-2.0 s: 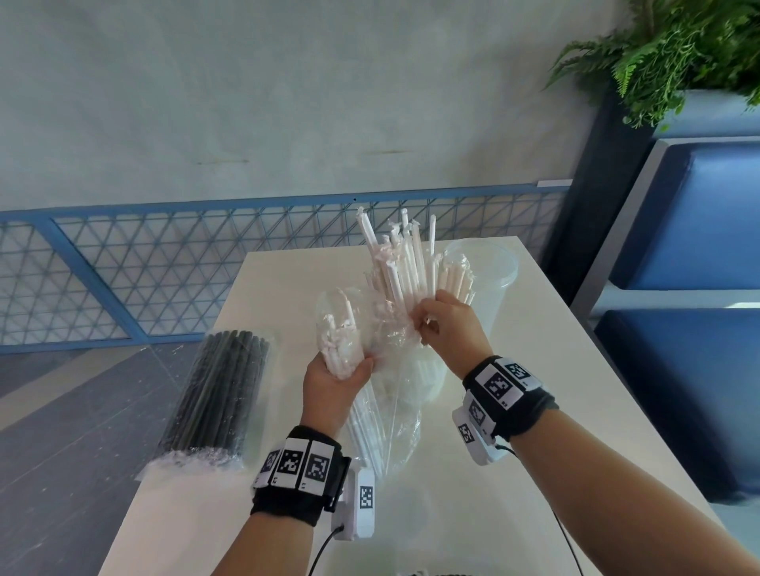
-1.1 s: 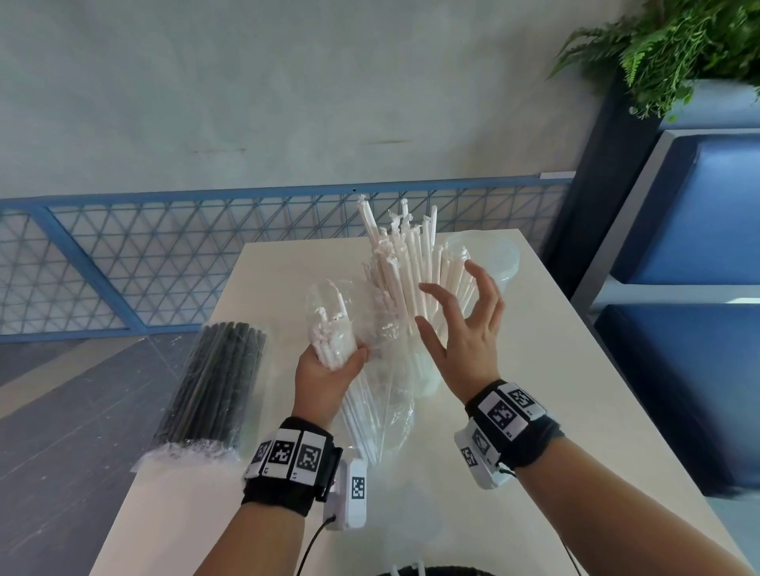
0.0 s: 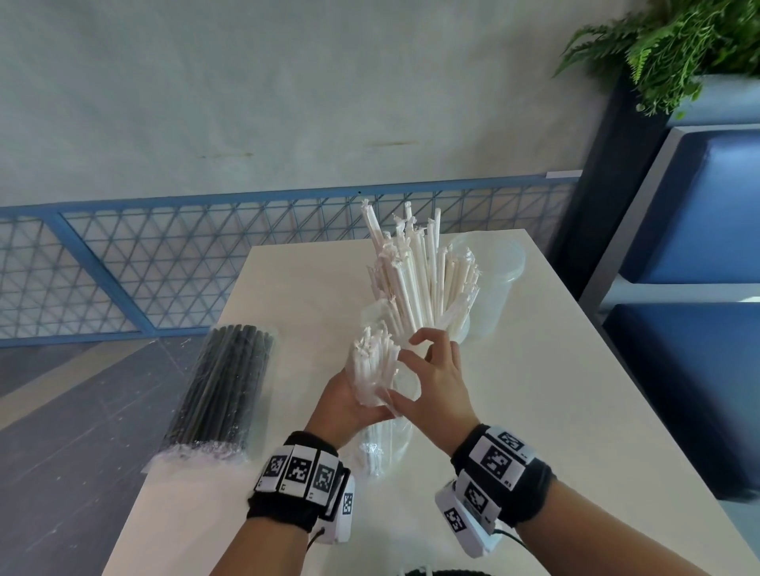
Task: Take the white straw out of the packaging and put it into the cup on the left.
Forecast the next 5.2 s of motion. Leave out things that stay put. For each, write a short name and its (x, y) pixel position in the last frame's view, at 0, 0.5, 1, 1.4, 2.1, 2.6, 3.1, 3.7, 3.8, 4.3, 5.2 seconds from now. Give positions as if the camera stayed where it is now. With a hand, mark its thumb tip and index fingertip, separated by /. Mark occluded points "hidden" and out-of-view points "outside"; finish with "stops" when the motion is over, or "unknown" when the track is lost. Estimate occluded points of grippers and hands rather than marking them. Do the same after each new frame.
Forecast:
clear plastic bag: (382, 410) (384, 431) (396, 414) (365, 386) (371, 381) (361, 385) (357, 390) (410, 411) (412, 412) (468, 424) (527, 443)
handful of white straws: (375, 390) (385, 389) (417, 314) (489, 213) (435, 271) (426, 285) hidden hidden hidden hidden hidden
left hand: (409, 409)/(391, 364) (409, 427)/(393, 393) (406, 397)/(396, 365) (374, 368)/(362, 356) (384, 360)/(370, 343) (373, 363)/(361, 343) (318, 346)/(346, 356) (345, 363)/(333, 365) (337, 358)/(337, 381) (363, 393)/(365, 407) (517, 494)/(496, 425)
right hand: (375, 391)/(387, 361) (365, 386)/(368, 366) (377, 321)/(386, 328) (452, 200)/(449, 224) (411, 274)/(425, 259) (398, 305)/(432, 266) (450, 405)/(441, 406) (471, 400)/(465, 412) (473, 399)/(467, 410) (535, 391)/(547, 388) (528, 477)/(529, 413)

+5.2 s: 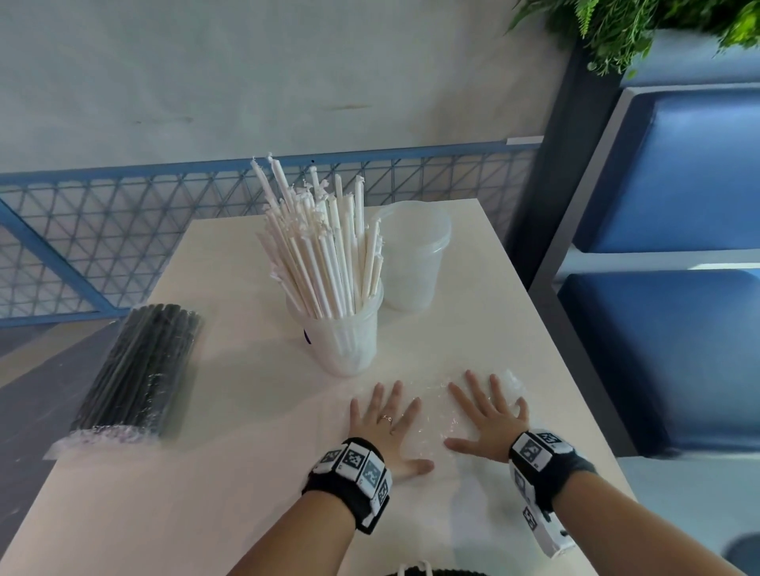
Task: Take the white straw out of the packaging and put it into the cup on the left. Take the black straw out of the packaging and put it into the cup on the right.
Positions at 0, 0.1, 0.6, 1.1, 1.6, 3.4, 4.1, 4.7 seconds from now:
clear plastic bag: (437, 416) (437, 418) (379, 420) stops
large bunch of white straws: (325, 259) (325, 259) (325, 259) (326, 251) (326, 227) (322, 273) stops
translucent plastic cup: (412, 255) (412, 255) (412, 255) (412, 255) (412, 255) (412, 255) (429, 281) (443, 303)
left hand: (430, 464)/(418, 398) (424, 473)/(416, 401) (397, 453)/(387, 371) (324, 311)/(307, 252) (333, 275)/(304, 194) unknown
right hand: (440, 447)/(452, 385) (448, 453)/(460, 382) (458, 441)/(476, 364) (322, 296)/(376, 201) (300, 248)/(335, 197) unknown

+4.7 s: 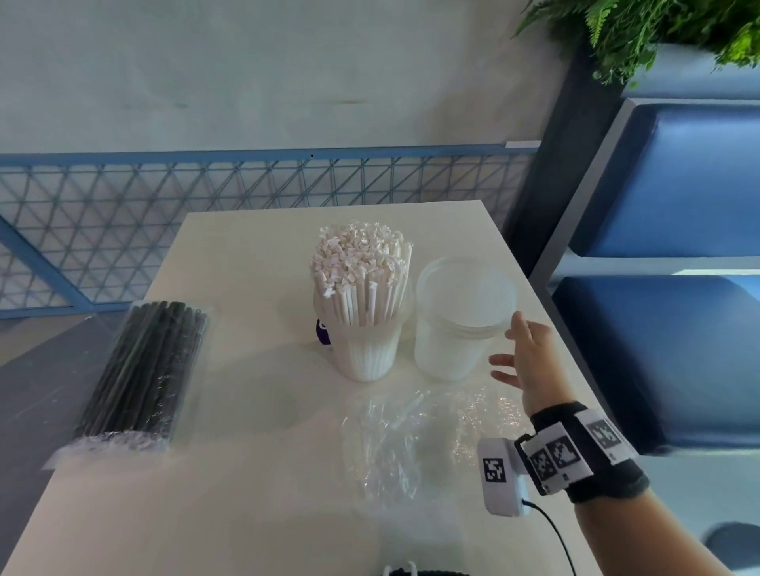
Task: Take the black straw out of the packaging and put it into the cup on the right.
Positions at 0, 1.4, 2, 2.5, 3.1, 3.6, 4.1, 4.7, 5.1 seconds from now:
plastic pack of black straws: (142, 375) (152, 357) (350, 351) (454, 419) (417, 387) (400, 390) (411, 372) (399, 397) (390, 404)

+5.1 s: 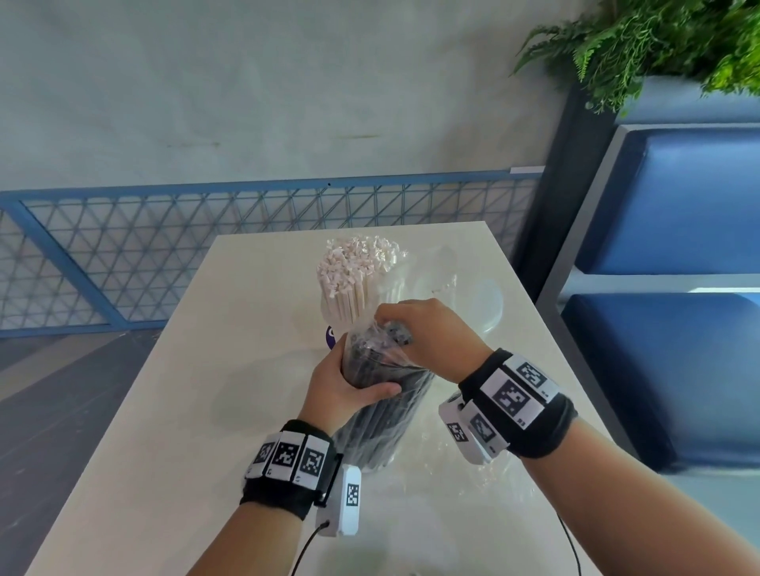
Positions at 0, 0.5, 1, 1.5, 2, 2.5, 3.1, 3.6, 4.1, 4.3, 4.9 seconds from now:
handful of black straws: hidden (394, 315) (381, 283) (396, 283) (404, 254) (427, 242) (443, 225) (467, 207) (469, 202) (451, 221) (542, 172)
left hand: (405, 393)/(375, 337) (397, 387)/(366, 344) (389, 386)/(362, 342) (404, 375)/(373, 320) (390, 370)/(369, 321) (383, 367)/(366, 322) (401, 363)/(375, 325) (387, 355)/(370, 330) (399, 357)/(374, 326) (399, 356)/(376, 324) (380, 348)/(366, 331)
right hand: (392, 338)/(376, 329) (382, 285)/(392, 286) (382, 319)/(407, 290) (360, 310)/(380, 294) (378, 282)/(378, 253) (388, 258)/(394, 248) (393, 258)/(399, 249) (423, 217)/(427, 211) (423, 217)/(431, 210) (398, 249)/(414, 242) (500, 174)/(514, 173)

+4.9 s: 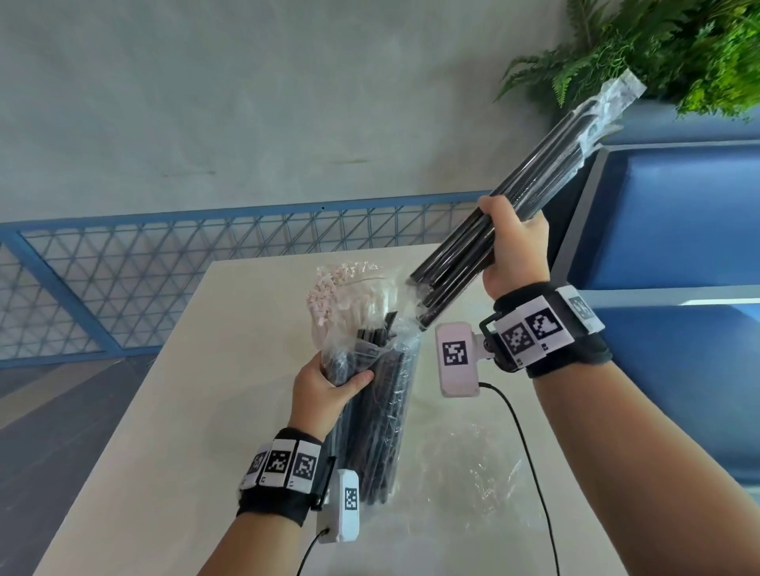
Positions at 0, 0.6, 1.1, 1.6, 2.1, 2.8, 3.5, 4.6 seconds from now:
handful of black straws: (520, 200) (477, 259) (452, 319) (454, 326) stops
left hand: (370, 374)/(355, 358) (375, 373)/(357, 350) (376, 380)/(357, 354) (379, 405)/(357, 354) (379, 425)/(358, 371) (376, 419)/(352, 360) (377, 412)/(355, 366) (385, 393)/(357, 349)
right hand: (480, 202)/(493, 201) (446, 271)/(465, 253) (432, 298)/(461, 274) (367, 386)/(412, 309) (356, 412)/(381, 358) (357, 437)/(359, 415) (368, 401)/(392, 348) (388, 346)/(398, 336)

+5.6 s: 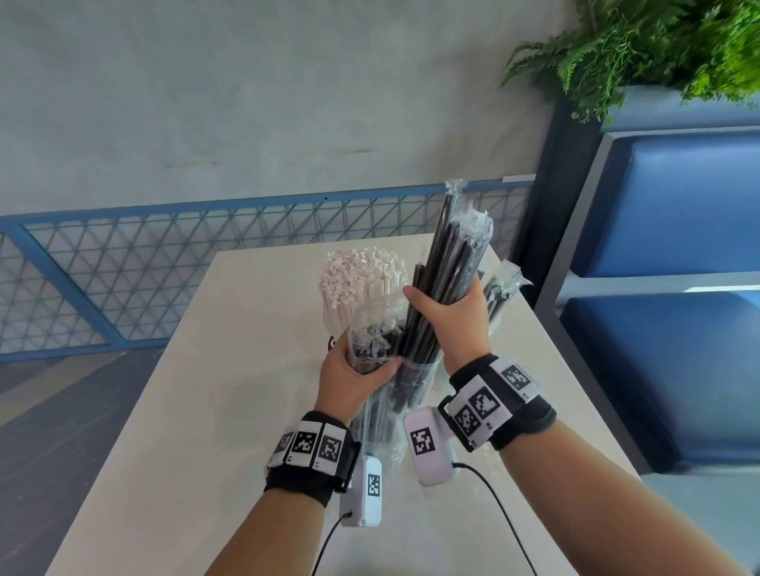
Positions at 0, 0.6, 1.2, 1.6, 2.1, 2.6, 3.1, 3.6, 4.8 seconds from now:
plastic pack of black straws: (380, 390) (371, 386) (375, 389) (372, 391) (372, 388) (372, 390) (371, 393) (371, 400) (371, 405)
handful of black straws: (442, 291) (496, 228) (481, 261) (457, 288) (461, 299) (455, 293) stops
handful of black straws: hidden hidden hidden hidden hidden hidden hidden (391, 360) (431, 315)
left hand: (397, 360)/(373, 333) (386, 356)/(368, 335) (379, 360)/(361, 336) (377, 360)/(357, 334) (376, 361)/(356, 334) (378, 363)/(359, 334) (391, 382)/(360, 341) (379, 390)/(362, 351) (389, 383)/(374, 356)
right hand: (404, 283)/(437, 272) (470, 213)/(480, 211) (447, 260)/(467, 251) (448, 263)/(470, 241) (446, 291)/(470, 257) (446, 261)/(471, 232) (379, 373)/(388, 325) (366, 372)/(374, 347) (401, 320)/(410, 309)

